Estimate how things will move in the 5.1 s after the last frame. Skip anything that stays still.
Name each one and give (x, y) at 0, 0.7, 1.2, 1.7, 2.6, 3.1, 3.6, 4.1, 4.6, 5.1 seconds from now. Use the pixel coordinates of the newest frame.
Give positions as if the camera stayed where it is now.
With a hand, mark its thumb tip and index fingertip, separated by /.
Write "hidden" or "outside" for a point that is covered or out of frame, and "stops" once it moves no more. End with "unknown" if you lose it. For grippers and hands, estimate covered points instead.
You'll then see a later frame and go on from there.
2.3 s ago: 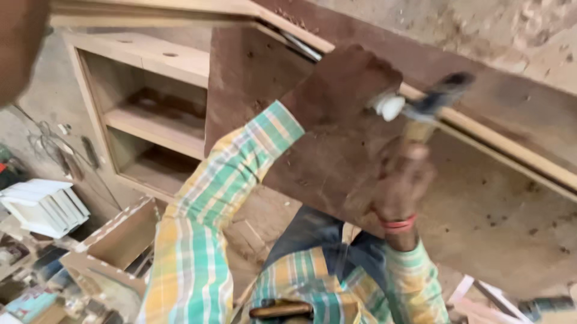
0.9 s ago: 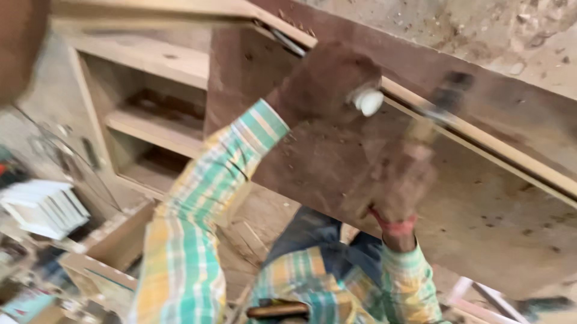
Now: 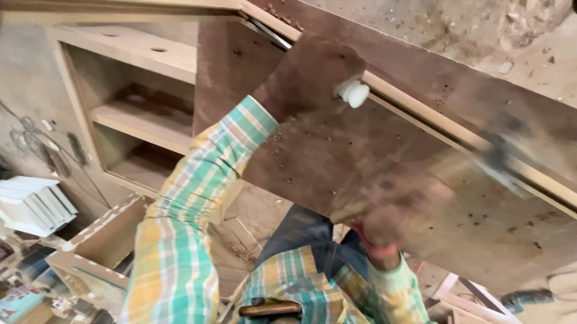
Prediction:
wooden-handled hammer: (446, 176) (472, 135) (472, 138) (440, 134) (476, 205) (425, 183) (419, 180) (419, 177) (421, 177) (439, 183)
white-handled chisel: (311, 61) (308, 64) (317, 138) (174, 38) (263, 152) (305, 153) (307, 121) (354, 156) (306, 92) (390, 124)
grooved wooden frame: (428, 119) (428, 119) (436, 132) (424, 120) (474, 133) (446, 129) stops
left hand: (359, 91)/(363, 73) (365, 80)/(358, 70) (366, 138)/(354, 142) (202, 5)/outside (290, 129)/(283, 126) (336, 175)/(321, 159) (330, 132)/(308, 121) (371, 184)/(361, 145) (337, 86)/(321, 64) (432, 126)/(405, 116)
right hand: (351, 161)/(370, 163) (464, 143)/(431, 150) (423, 135)/(456, 132) (427, 132)/(445, 133) (450, 185)/(470, 185) (402, 174)/(415, 175) (397, 172)/(412, 173) (398, 169)/(414, 171) (402, 171)/(418, 173) (424, 178)/(441, 186)

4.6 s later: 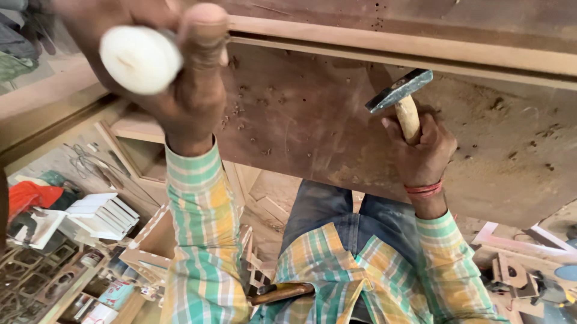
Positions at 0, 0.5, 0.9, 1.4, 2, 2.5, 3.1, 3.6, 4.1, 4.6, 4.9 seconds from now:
wooden-handled hammer: (409, 124) (438, 127) (456, 151) (496, 206) (532, 243) hidden hidden outside (288, 244) (511, 131) (492, 127)
white-handled chisel: (151, 56) (268, 69) (312, 109) (354, 129) (330, 126) (286, 123) (235, 138) (208, 132) (202, 130) (265, 123) (319, 133)
left hand: (184, 37)/(166, 16) (328, 57)/(303, 53) (374, 108)/(320, 112) (389, 127)/(368, 127) (371, 123)/(351, 129) (333, 114)/(298, 128) (302, 103)/(268, 125) (281, 94)/(248, 118) (267, 103)/(233, 122) (314, 103)/(289, 108) (356, 127)/(325, 132)
right hand: (386, 122)/(405, 121) (418, 124)/(441, 130) (444, 160)/(450, 163) (497, 231)/(483, 195) (523, 289)/(479, 236) (497, 299)/(477, 239) (411, 298)/(399, 228) outside (278, 263)/(329, 218) (496, 148)/(457, 158) (478, 155)/(444, 167)

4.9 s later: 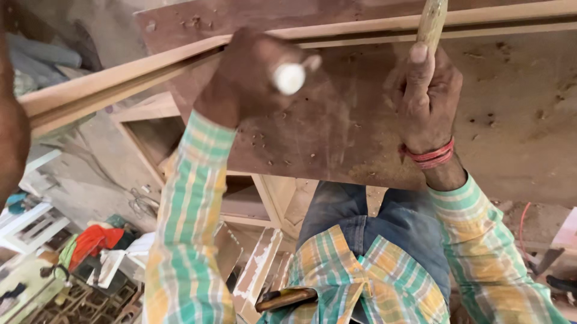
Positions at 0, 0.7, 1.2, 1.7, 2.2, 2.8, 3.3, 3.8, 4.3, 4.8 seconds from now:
wooden-handled hammer: (431, 27) (381, 64) (292, 115) (239, 86) (211, 77) (196, 43) (367, 62) (375, 105) (371, 106) (366, 109)
white-handled chisel: (270, 70) (223, 77) (245, 68) (187, 82) (166, 82) (165, 74) (256, 60) (158, 88) (145, 74) (121, 75)
left hand: (300, 57)/(279, 71) (270, 45)/(231, 76) (265, 55)/(254, 52) (193, 52)/(187, 31) (204, 49)/(194, 40) (206, 42)/(192, 46) (273, 62)/(256, 48) (179, 54)/(172, 86) (156, 28)/(164, 67) (141, 73)/(157, 104)
right hand: (422, 55)/(407, 88) (375, 83)/(371, 87) (272, 124)/(311, 107) (249, 106)/(287, 85) (213, 98)/(255, 68) (222, 103)/(261, 58) (356, 79)/(367, 75) (365, 112)/(372, 101) (362, 114)/(375, 110) (354, 114)/(372, 117)

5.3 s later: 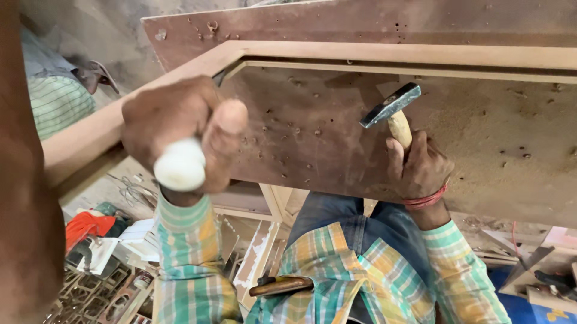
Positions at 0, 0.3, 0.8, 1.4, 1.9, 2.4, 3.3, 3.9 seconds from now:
wooden-handled hammer: (401, 132) (398, 124) outside (298, 139) (355, 98) (416, 161) stops
white-handled chisel: (194, 133) (218, 116) (268, 67) (220, 86) (180, 99) (139, 191) (124, 237) (212, 241)
grooved wooden frame: (428, 59) (428, 59) (428, 59) (428, 59) (428, 59) (428, 59) (501, 46) outside
left hand: (234, 110)/(222, 131) (277, 77)/(230, 106) (306, 53)/(285, 65) (264, 66)/(256, 63) (227, 57)/(225, 43) (148, 137)/(125, 134) (111, 225)/(144, 188) (235, 238)/(214, 198)
right hand: (390, 138)/(408, 144) (394, 143)/(404, 133) (437, 168)/(428, 129) (296, 171)/(340, 145) (347, 140)/(366, 134) (523, 142)/(536, 134) unknown

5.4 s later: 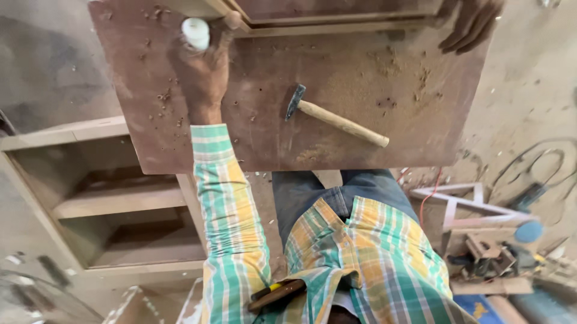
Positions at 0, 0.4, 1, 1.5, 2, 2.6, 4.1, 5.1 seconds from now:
wooden-handled hammer: (335, 121) (335, 121) (335, 121) (318, 108) (342, 119) (351, 125) (427, 52) (478, 81)
white-handled chisel: (196, 36) (201, 41) (210, 48) (354, 27) outside (359, 8) (334, 10) (339, 4)
grooved wooden frame: (329, 25) (310, 13) outside outside stops
left hand: (242, 7)/outside (238, 19)/(215, 3) (243, 27)/(212, 4) (391, 49)/(364, 14) (427, 23)/outside (418, 9)/outside (384, 6)/outside (380, 1)/outside

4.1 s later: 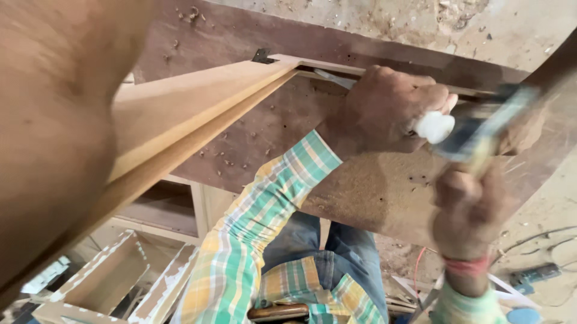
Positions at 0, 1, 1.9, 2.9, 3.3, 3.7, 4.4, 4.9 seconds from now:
wooden-handled hammer: (481, 160) (524, 232) (521, 226) (502, 194) (496, 197) (510, 206) (555, 282) (526, 246)
white-handled chisel: (386, 103) (395, 94) (384, 93) (415, 140) (409, 115) (400, 115) (396, 120) (395, 115)
left hand: (446, 126)/(436, 104) (445, 108)/(448, 91) (432, 113)/(433, 95) (509, 147)/(492, 134) (499, 131)/(456, 125) (475, 129)/(456, 119) (460, 145)/(446, 127) (446, 142)/(463, 109)
right hand: (473, 194)/(460, 175) (506, 223)/(490, 194) outside/(516, 233) (495, 205)/(456, 198) (483, 208)/(462, 203) (530, 221)/(478, 209) outside/(548, 279) (541, 239)/(499, 218)

